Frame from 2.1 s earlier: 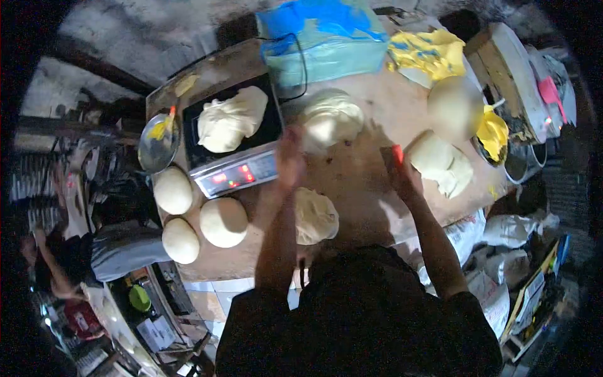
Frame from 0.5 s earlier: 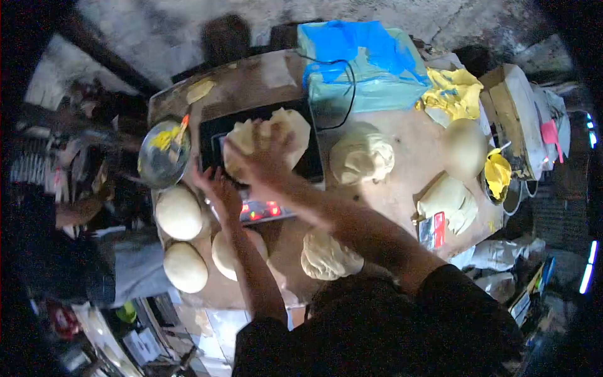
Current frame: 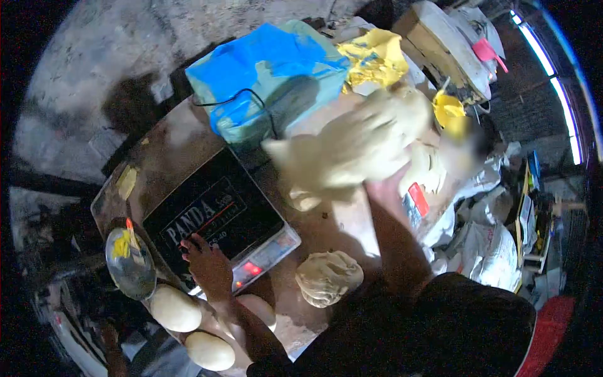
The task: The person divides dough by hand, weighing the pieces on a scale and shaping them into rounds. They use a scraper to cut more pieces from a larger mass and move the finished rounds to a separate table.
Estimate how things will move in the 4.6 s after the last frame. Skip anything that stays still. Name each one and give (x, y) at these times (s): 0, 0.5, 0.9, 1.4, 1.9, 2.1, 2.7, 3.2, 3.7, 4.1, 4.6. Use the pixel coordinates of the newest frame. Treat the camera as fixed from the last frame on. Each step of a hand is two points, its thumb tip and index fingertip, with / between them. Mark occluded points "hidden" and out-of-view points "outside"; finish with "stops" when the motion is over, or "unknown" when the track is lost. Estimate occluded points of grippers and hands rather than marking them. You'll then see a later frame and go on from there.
red-handled dough scraper: (415, 204) (415, 204) (409, 220) (478, 183) (450, 217) (461, 226) (464, 201) (464, 194) (482, 213) (461, 213) (411, 181)
wrinkled dough lump: (349, 146) (368, 132) stops
large dough piece: (426, 170) (426, 170) (426, 170) (419, 179) (431, 196) (411, 190) (273, 217) (210, 233) (205, 231) stops
small dough scrap: hidden hidden hidden hidden (438, 173) (438, 173) (438, 173) (438, 173) (444, 174) (451, 194) (473, 215)
left hand: (215, 250)/(193, 238) (230, 258)/(209, 247) (446, 198)/(435, 172) (433, 196)/(432, 180) (449, 212)/(440, 186) (435, 207)/(429, 184) (305, 249)/(292, 248) (223, 251)/(176, 255) (437, 182)/(432, 177) (406, 211)/(397, 207) (391, 223)/(384, 211)
right hand: (401, 145)/(381, 128) (414, 154)/(424, 134) (421, 231)/(419, 217) (480, 194)/(486, 189) (457, 224)/(460, 212) (463, 230)/(469, 220) (466, 204)/(473, 194) (467, 198)/(477, 186) (483, 217)/(493, 209) (462, 218)/(467, 207) (414, 190)/(419, 177)

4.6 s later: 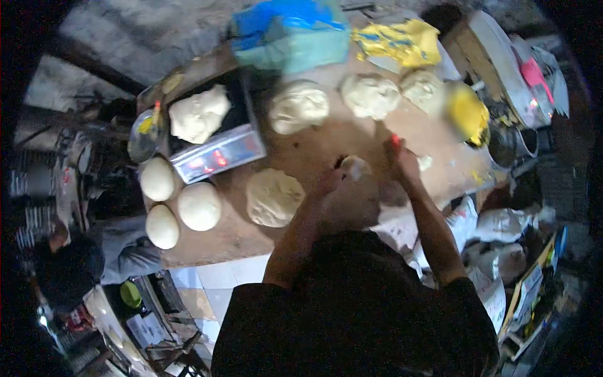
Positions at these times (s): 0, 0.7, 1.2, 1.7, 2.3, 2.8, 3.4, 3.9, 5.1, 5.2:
red-handled dough scraper: (393, 148) (442, 191) (424, 184) (403, 162) (182, 109) (376, 132) (397, 183) (222, 130) (409, 197) (390, 189)
small dough scrap: (424, 163) (424, 163) (410, 173) (407, 164) stops
left hand: (343, 165)/(345, 156) (329, 161)/(319, 156) (387, 186)/(382, 182) (233, 148)/(232, 146) (159, 129)/(159, 129) (291, 133)/(270, 110) (310, 184)/(309, 179) (180, 134)/(179, 137) (352, 199)/(351, 190) (302, 185)/(302, 181)
right hand: (391, 156)/(400, 146) (441, 196)/(452, 189) (424, 190)/(431, 182) (396, 162)/(407, 151) (178, 116)/(187, 99) (380, 145)/(382, 137) (400, 197)/(408, 188) (217, 137)/(225, 122) (413, 205)/(419, 198) (387, 199)/(395, 189)

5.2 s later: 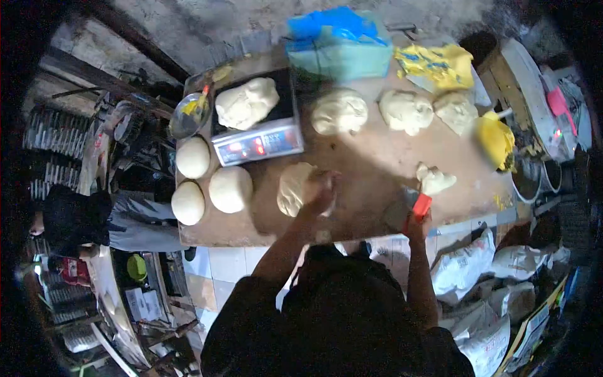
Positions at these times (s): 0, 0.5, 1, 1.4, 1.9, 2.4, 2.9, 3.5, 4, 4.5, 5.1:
red-handled dough scraper: (416, 202) (259, 117) (271, 147) (466, 241) (434, 215) (440, 211) (440, 211) (440, 211) (450, 210) (448, 186) hidden
large dough piece: (247, 103) (247, 103) (247, 103) (247, 103) (247, 103) (249, 98) (373, 131) (375, 170) stops
small dough scrap: (434, 179) (434, 179) (434, 179) (434, 179) (434, 179) (434, 179) (434, 179) (434, 179) (439, 178) (323, 200) (221, 280)
left hand: (334, 180)/(335, 177) (218, 117)/(217, 118) (212, 116)/(214, 110) (439, 191)/(440, 168) (273, 157)/(267, 148) (222, 123)/(209, 110) (243, 119)/(231, 110) (349, 177)/(347, 158) (445, 187)/(446, 176) (341, 223)/(329, 204) (188, 362)/(181, 363)
right hand: (412, 209)/(420, 201) (253, 117)/(260, 108) (269, 147)/(276, 130) (469, 237)/(475, 241) (437, 187)/(450, 189) (226, 97)/(225, 88) (391, 122)/(388, 104) (414, 178)/(429, 166) (449, 221)/(465, 217) (443, 183)/(445, 173) (192, 323)/(191, 313)

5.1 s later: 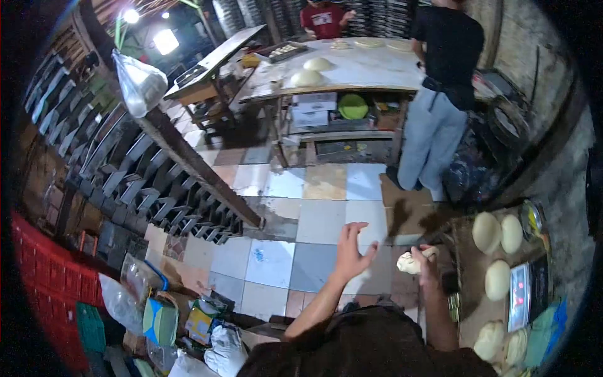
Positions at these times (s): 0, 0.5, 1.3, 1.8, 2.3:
small dough scrap: (416, 260) (311, 190) (343, 75) (343, 75) hidden
left hand: (376, 244)/(367, 226) (304, 150)/(302, 150) (305, 244)/(305, 252) (324, 285)/(324, 287) (402, 360)/(404, 358)
right hand: (416, 249)/(420, 245) (326, 138)/(327, 112) (332, 126)/(326, 121) (322, 177)/(317, 176) (346, 269)/(347, 268)

